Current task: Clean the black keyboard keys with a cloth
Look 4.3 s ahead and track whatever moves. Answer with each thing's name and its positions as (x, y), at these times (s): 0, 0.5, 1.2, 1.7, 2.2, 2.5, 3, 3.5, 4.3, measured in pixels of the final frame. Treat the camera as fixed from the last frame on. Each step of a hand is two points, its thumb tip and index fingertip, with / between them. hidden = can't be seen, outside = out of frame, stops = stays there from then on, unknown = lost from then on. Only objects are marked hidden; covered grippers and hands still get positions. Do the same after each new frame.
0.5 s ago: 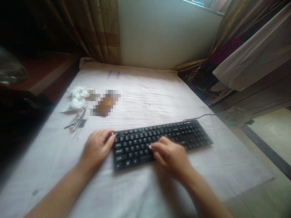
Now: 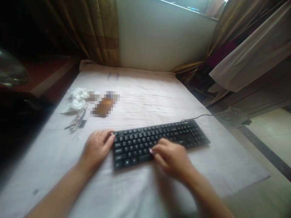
small white cleaning cloth wad: (151, 151) (142, 141) (147, 153) (136, 140) (142, 152) (144, 157) (131, 140) (138, 155) (128, 146)
right hand: (156, 151)/(151, 153) (145, 142)/(141, 142) (153, 154)/(148, 155) (139, 142)/(136, 142) (148, 154)/(142, 154) (150, 159)/(144, 159) (135, 143)/(133, 144) (143, 157)/(138, 157) (131, 147)/(129, 148)

